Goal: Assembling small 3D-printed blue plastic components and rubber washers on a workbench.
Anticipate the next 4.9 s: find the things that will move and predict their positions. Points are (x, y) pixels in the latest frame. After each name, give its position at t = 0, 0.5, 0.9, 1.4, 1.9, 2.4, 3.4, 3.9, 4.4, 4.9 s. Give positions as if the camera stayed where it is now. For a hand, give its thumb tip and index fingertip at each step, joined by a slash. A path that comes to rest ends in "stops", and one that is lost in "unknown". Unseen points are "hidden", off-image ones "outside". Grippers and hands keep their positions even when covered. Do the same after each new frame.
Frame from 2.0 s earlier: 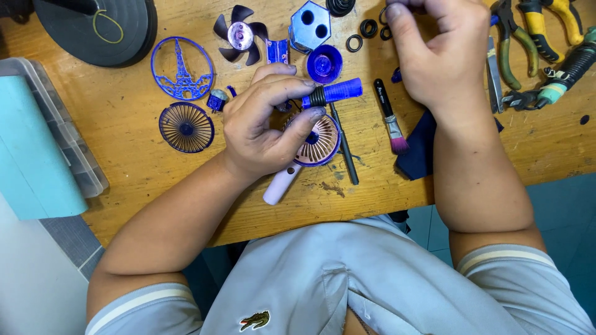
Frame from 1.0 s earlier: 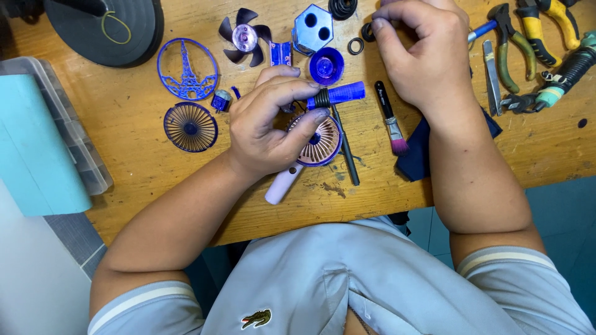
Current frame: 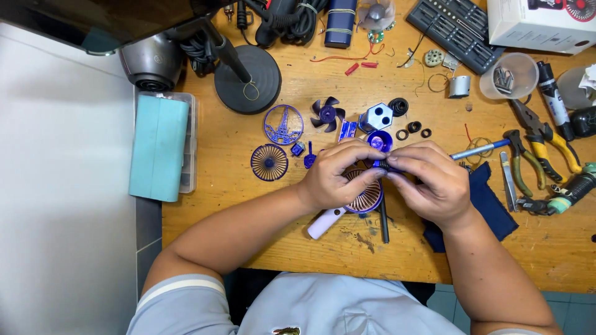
black rubber washer: hidden hidden hidden hidden (402, 163) (407, 164) (438, 114) (415, 129) stops
left hand: (384, 170)/(385, 157) (383, 169)/(384, 156) (382, 168)/(383, 156) (379, 166)/(380, 153) (377, 166)/(377, 152) (377, 166)/(378, 154) (372, 167)/(366, 154) (373, 169)/(369, 156) stops
right hand: (386, 170)/(387, 164) (387, 169)/(387, 165) (384, 172)/(390, 160) (386, 171)/(392, 155) (394, 170)/(400, 156) (398, 166)/(400, 157) (446, 115)/(448, 104) (425, 124)/(422, 124) (422, 124)/(419, 123) (446, 124)/(438, 111)

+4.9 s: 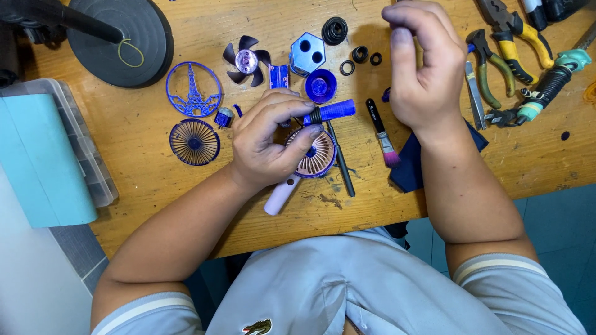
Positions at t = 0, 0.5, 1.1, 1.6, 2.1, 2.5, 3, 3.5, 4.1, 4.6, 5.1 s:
translucent blue plastic tube: (330, 113) (325, 123) (321, 124) (321, 124) (330, 123) (332, 118) (328, 115) (330, 113) (323, 105) (326, 109) (332, 109)
black rubber washer: hidden hidden hidden hidden hidden hidden (347, 110) (356, 107) (380, 58) (390, 29) (388, 24)
left hand: (318, 124)/(309, 107) (325, 133)/(317, 114) (324, 130)/(315, 116) (322, 133)/(315, 115) (321, 132)/(313, 116) (318, 128)/(309, 112) (316, 124)/(307, 111) (314, 122)/(306, 110) (308, 120)/(296, 107) (312, 122)/(299, 109) (318, 125)/(306, 109)
right hand: (394, 38)/(382, 21) (323, 133)/(324, 117) (318, 135)/(324, 113) (319, 133)/(322, 119) (320, 139)/(330, 105) (324, 139)/(333, 101) (342, 117)/(343, 106) (343, 111)/(344, 97) (376, 58)/(397, 44) (393, 23)/(393, 10) (395, 21)/(395, 11)

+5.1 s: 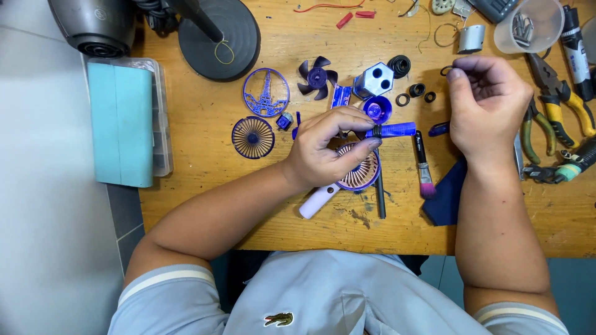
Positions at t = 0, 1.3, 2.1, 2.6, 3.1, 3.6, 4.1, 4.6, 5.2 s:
translucent blue plastic tube: (391, 130) (388, 135) (390, 136) (384, 142) (385, 137) (385, 138) (384, 138) (397, 136) (394, 135)
black rubber washer: (447, 71) (417, 90) stops
left hand: (375, 142)/(369, 126) (373, 145)/(367, 129) (376, 147)/(370, 129) (377, 149)/(380, 133) (376, 138)/(384, 129) (376, 138)/(383, 129) (374, 138)/(381, 129) (373, 138)/(376, 128) (371, 136)/(373, 126)
right hand: (455, 69)/(456, 61) (427, 84)/(425, 84) (474, 101)/(465, 72) (377, 148)/(383, 136) (382, 144)/(384, 133) (385, 144)/(386, 134) (378, 147)/(383, 134) (390, 144)/(397, 125) (390, 138)/(393, 124)

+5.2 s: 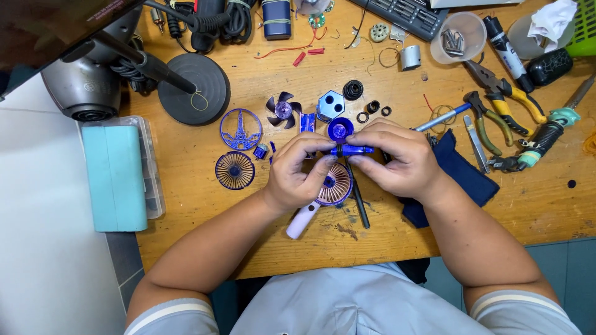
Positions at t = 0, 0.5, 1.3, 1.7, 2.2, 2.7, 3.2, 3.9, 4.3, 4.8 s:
black rubber washer: hidden (363, 148) (366, 147) (371, 147) (388, 107) (381, 100) (371, 108) stops
right hand: (349, 153)/(349, 141) (358, 153)/(361, 142) (360, 151)/(364, 140) (362, 152)/(367, 139) (390, 105)/(391, 90) (386, 94)/(385, 94) (378, 100)/(376, 104) (388, 95)/(381, 94) (337, 174)/(348, 135) (344, 163)/(348, 152)

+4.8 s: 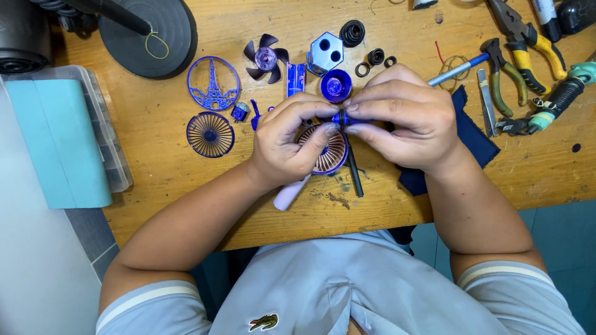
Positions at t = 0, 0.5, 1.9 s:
translucent blue plastic tube: (352, 117) (353, 110) (345, 99)
black rubber washer: (344, 117) (360, 109) (386, 74)
left hand: (333, 124)/(334, 110) (327, 119)/(326, 104) (320, 109)/(318, 98)
right hand: (344, 125)/(349, 111) (352, 120)/(363, 100) (393, 64)/(388, 64)

